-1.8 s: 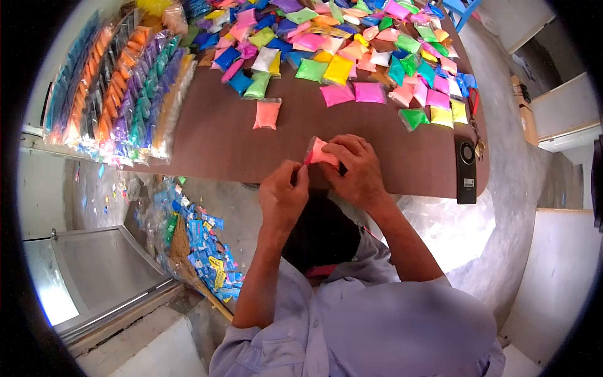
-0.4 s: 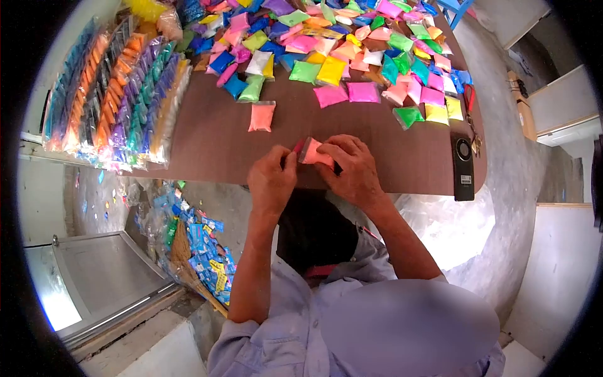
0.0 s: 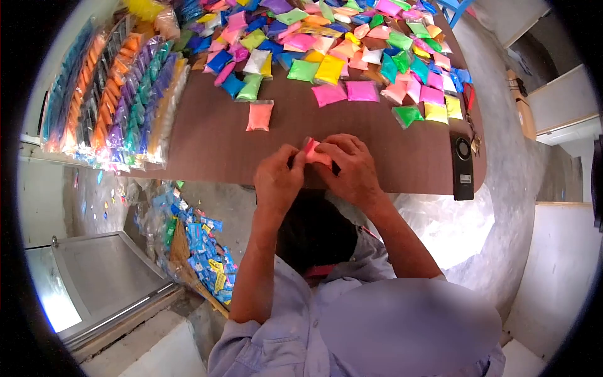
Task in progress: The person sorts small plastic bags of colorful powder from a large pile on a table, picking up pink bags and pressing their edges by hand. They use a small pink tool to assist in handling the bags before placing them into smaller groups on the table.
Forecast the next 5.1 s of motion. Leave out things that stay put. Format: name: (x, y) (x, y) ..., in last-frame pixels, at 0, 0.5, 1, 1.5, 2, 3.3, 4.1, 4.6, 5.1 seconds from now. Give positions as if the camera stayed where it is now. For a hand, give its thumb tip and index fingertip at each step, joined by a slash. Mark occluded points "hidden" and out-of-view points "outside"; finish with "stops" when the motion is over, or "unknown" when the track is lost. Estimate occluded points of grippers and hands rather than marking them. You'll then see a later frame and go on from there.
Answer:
small pink plastic tool: (303, 148) (311, 147) (302, 146) (291, 145) (287, 149) (215, 138) (210, 130) stops
salmon-pink powder bag: (318, 154) (318, 154) (317, 152) (316, 153) (315, 152) (312, 145) (281, 115) (281, 112) (277, 110)
left hand: (302, 153)/(297, 154) (308, 151)/(302, 151) (302, 151)/(298, 153) (291, 148)/(285, 152) (286, 151)/(281, 155) (212, 144)/(209, 148) (208, 137)/(207, 139) stops
right hand: (321, 164)/(322, 149) (320, 163)/(320, 148) (320, 165)/(321, 150) (321, 165)/(322, 150) (320, 165)/(321, 150) (315, 163)/(312, 141) (278, 130)/(281, 110) (284, 131)/(283, 111) (261, 133)/(261, 116)

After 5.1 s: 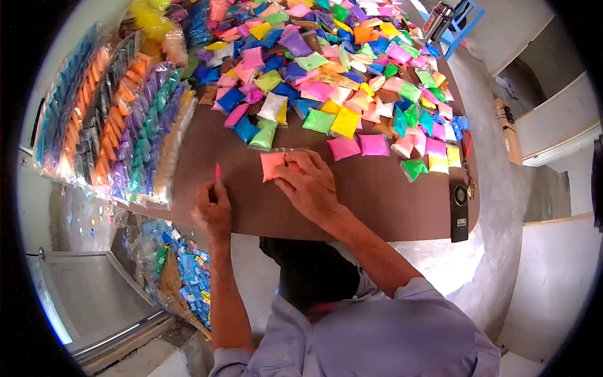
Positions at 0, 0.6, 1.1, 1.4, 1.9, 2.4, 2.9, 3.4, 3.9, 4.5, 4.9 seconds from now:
small pink plastic tool: (218, 175) (218, 176) (218, 175) (226, 180) (229, 192) stops
salmon-pink powder bag: (404, 145) (404, 145) (402, 153) (377, 184) (337, 191) (333, 203) (331, 210) (335, 205) (335, 198) (334, 205) (336, 190)
left hand: (217, 182)/(215, 185) (217, 182)/(215, 183) (218, 183)/(216, 184) (226, 186)/(221, 189) (285, 222)/(277, 217) (325, 203)/(322, 202) (326, 203)/(322, 205) (335, 198)/(330, 205) (328, 187)/(326, 198) (320, 188)/(319, 199) (329, 185)/(329, 196)
right hand: (278, 186)/(280, 170) (404, 159)/(411, 151) (414, 154)/(410, 152) (393, 179)/(379, 179) (348, 185)/(340, 188) (337, 197)/(333, 195) (336, 202)/(335, 202) (342, 196)/(339, 196) (338, 185)/(335, 184) (337, 189)/(337, 188) (339, 178)/(335, 176)

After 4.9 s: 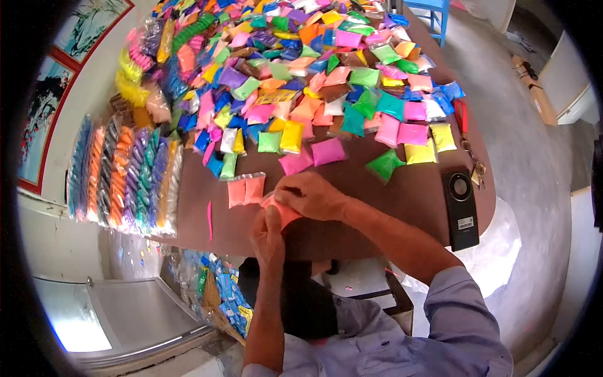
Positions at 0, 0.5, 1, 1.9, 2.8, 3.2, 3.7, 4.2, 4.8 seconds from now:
salmon-pink powder bag: (282, 209) (279, 208) (272, 201) (282, 215) (284, 219) (281, 209) stops
left hand: (267, 207)/(278, 215) (270, 209)/(280, 221) (277, 209)/(281, 216) (270, 209)/(279, 213) (268, 209)/(277, 214) (274, 208)/(279, 210) (277, 210)/(281, 211) stops

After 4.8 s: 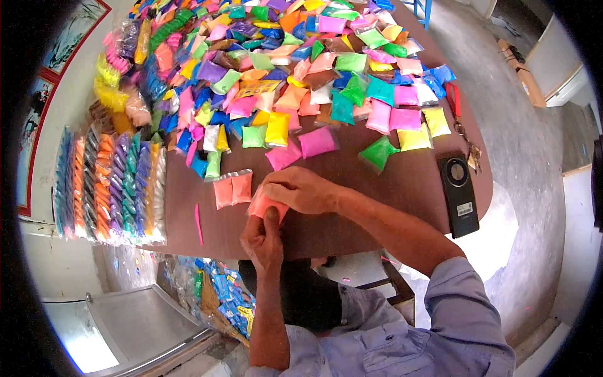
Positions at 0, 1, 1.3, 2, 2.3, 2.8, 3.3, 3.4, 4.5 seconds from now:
salmon-pink powder bag: (269, 205) (274, 211) (276, 212) (277, 211) (278, 213) (275, 210) (274, 208) (272, 206) (272, 197)

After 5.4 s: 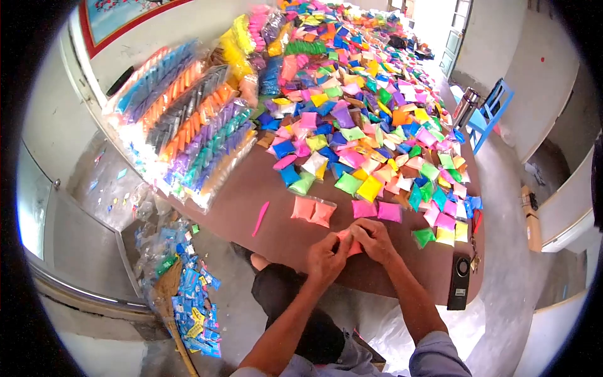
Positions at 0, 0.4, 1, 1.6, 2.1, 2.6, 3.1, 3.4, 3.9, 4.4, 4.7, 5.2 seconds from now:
salmon-pink powder bag: (350, 241) (350, 240) (353, 236) (356, 233) (354, 235) (348, 240) (348, 246) (350, 238) (342, 231) (372, 248) (366, 250) (364, 252)
left hand: (350, 236)/(342, 242) (348, 234)/(343, 240) (352, 235)/(345, 236) (354, 238)/(348, 243) (353, 237)/(349, 239) (344, 236)/(340, 241) (341, 234)/(340, 239) (351, 235)/(346, 243) (343, 233)/(337, 237) (363, 256)/(356, 241) (359, 255)/(357, 248) (358, 251)/(356, 246)
right hand: (353, 229)/(351, 232) (353, 226)/(351, 228) (358, 222)/(352, 226) (362, 220)/(361, 226) (358, 221)/(355, 223) (353, 227)/(351, 228) (349, 231)/(348, 231) (353, 227)/(351, 228) (351, 228)/(355, 224) (373, 249)/(371, 240) (370, 250)/(365, 244) (368, 250)/(366, 244)

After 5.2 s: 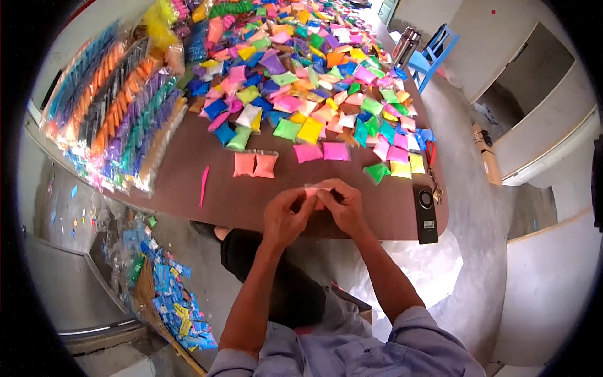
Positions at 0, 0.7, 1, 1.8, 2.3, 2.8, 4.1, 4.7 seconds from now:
left hand: (310, 197)/(307, 192) (307, 196)/(306, 193) (309, 195)/(306, 191) (310, 199)/(308, 192) (312, 201)/(309, 193) (314, 199)/(310, 196) (253, 203)/(244, 196) (198, 186)/(193, 184)
right hand: (320, 194)/(317, 188) (318, 195)/(315, 190) (318, 196)/(315, 189) (320, 193)/(317, 186) (323, 190)/(324, 179) (319, 194)/(318, 186) (315, 194)/(316, 184) (317, 215)/(317, 199)

